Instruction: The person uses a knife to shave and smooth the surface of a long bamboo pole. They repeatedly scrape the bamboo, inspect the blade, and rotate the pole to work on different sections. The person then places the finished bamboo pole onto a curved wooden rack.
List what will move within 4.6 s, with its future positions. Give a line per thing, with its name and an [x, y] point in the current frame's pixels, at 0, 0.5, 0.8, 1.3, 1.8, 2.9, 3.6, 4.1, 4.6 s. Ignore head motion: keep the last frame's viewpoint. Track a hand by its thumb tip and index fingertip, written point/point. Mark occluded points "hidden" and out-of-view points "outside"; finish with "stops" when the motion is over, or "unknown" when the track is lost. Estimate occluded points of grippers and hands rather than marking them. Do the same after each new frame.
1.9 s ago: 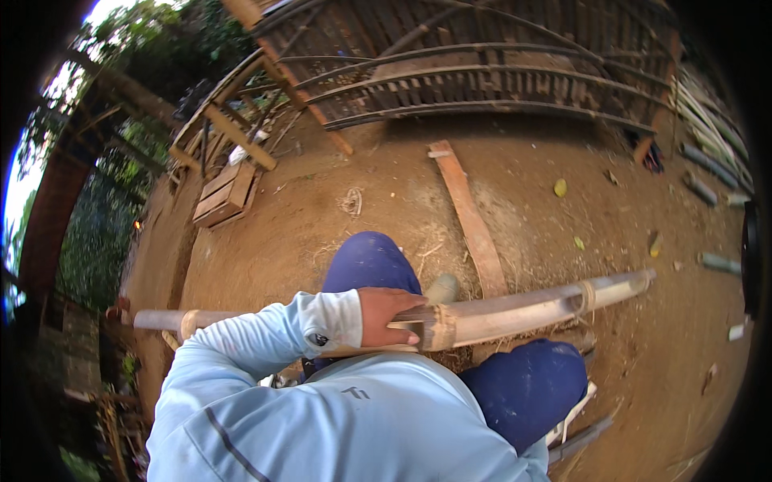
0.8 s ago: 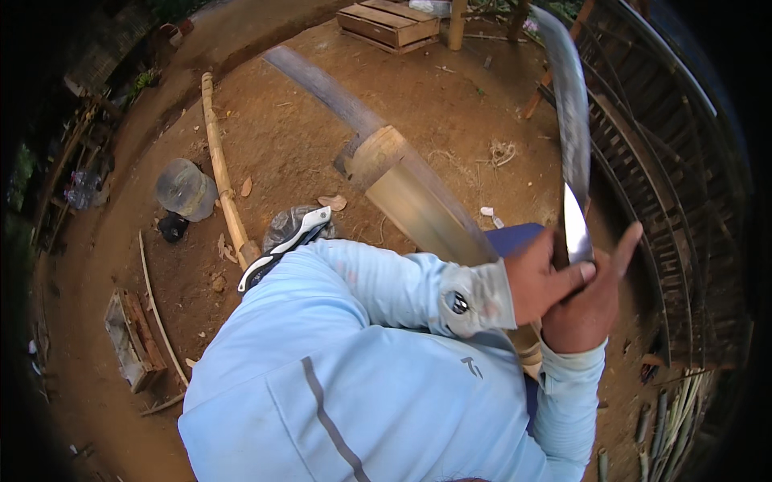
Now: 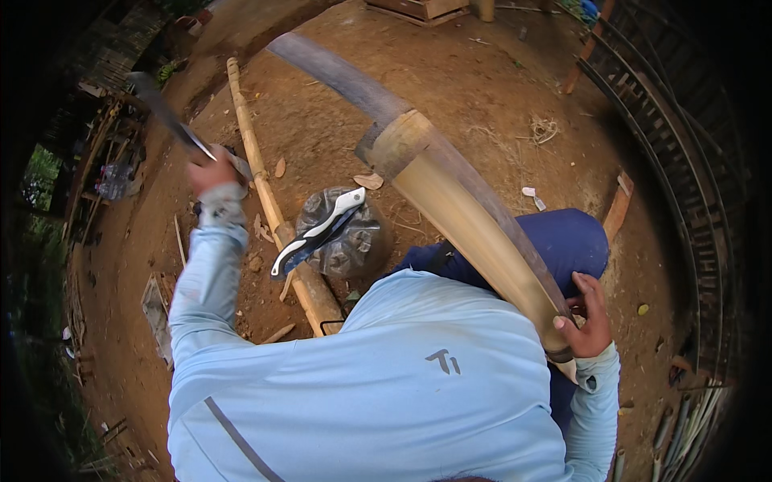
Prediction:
long split bamboo pole: [482, 229] [479, 232] [479, 235] [476, 237] [473, 229] [625, 267] [585, 224] [582, 244] [607, 227]
long steel machete knife: [181, 129] [345, 220] [350, 222] [352, 226] [365, 219] stops
left hand: [220, 145]/[212, 154] [324, 256]/[314, 240] [327, 261]/[313, 245] [326, 266]/[317, 242] [335, 159]/[327, 140] unknown
right hand: [555, 322]/[577, 276] [553, 313]/[574, 273] [553, 313]/[573, 273] [545, 325]/[569, 286] [554, 341]/[577, 313] [614, 389]/[604, 390] [607, 342]/[609, 348] [619, 395]/[622, 404] [658, 367]/[673, 378]

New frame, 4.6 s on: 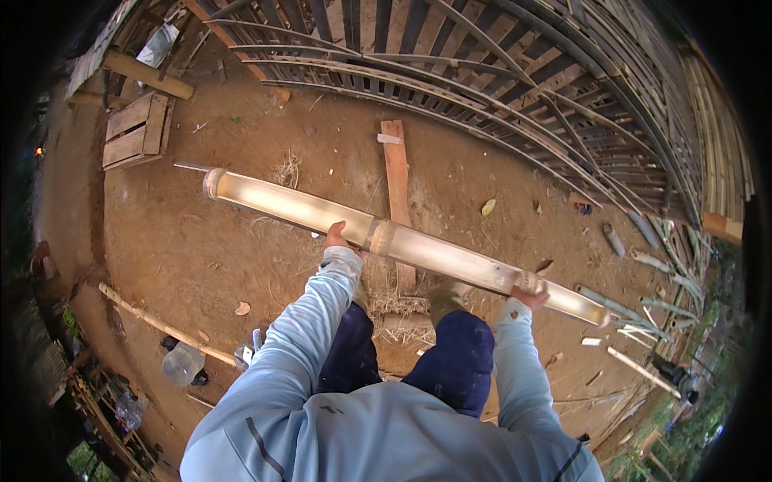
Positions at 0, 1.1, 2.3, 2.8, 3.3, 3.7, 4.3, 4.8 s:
long split bamboo pole: [382, 237] [437, 122] [430, 107] [460, 120] [459, 115] [432, 106] stops
left hand: [340, 220]/[348, 220] [394, 107]/[398, 114] [393, 99]/[393, 96] [377, 88]/[378, 86] [381, 87]/[383, 84] [391, 95]/[399, 86] stops
right hand: [517, 287]/[544, 284] [535, 165]/[531, 165] [526, 157]/[528, 155] [519, 150]/[526, 155] [525, 147]/[532, 156] [538, 155]/[538, 152] stops

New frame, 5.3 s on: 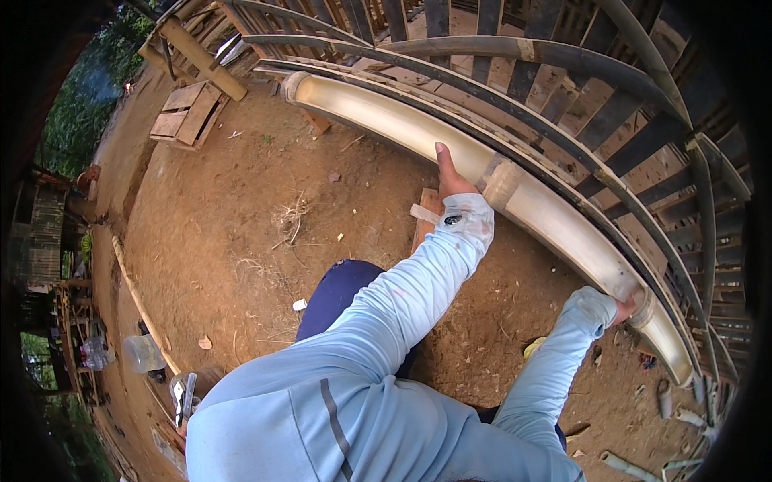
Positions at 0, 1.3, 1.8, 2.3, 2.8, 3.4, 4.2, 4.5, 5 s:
long split bamboo pole: [501, 183] [501, 183] [504, 183] [506, 183] [516, 187] [518, 174] [524, 192] [512, 194] [500, 195]
left hand: [434, 148]/[455, 142] [432, 148]/[456, 146] [434, 148]/[460, 144] [437, 147]/[459, 150] [455, 144]/[461, 154] [475, 143]/[475, 155] [247, 106]/[254, 121] [310, 60]/[293, 75] [313, 58]/[294, 53]
right hand: [631, 293]/[627, 280] [630, 292]/[626, 281] [631, 293]/[627, 283] [634, 294]/[630, 284] [574, 238]/[539, 223] [545, 200]/[510, 208] [543, 202]/[536, 204] [541, 209]/[533, 214] [506, 210]/[514, 213]

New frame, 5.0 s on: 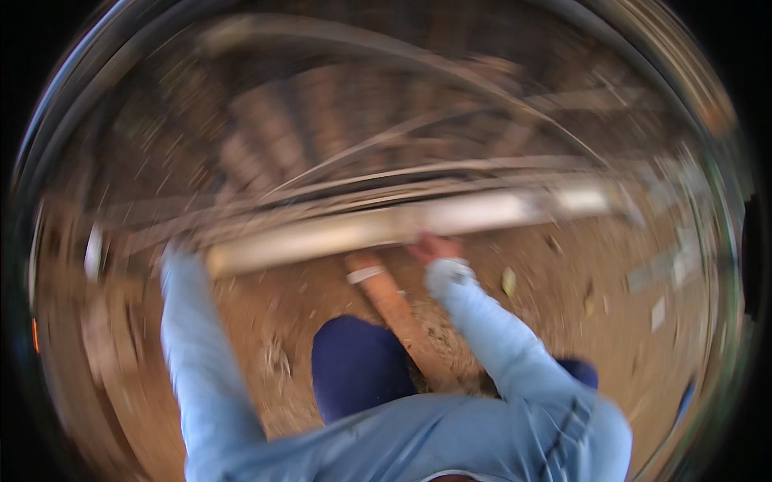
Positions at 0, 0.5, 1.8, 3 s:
long split bamboo pole: [408, 223] [367, 220] [406, 222] [413, 260]
left hand: [184, 225]/[163, 230] [183, 204]/[159, 212] [171, 239]/[161, 266] [325, 281]/[325, 281]
right hand: [422, 230]/[426, 226] [386, 221]/[412, 219] [428, 216]/[427, 218] [429, 262]/[428, 266]

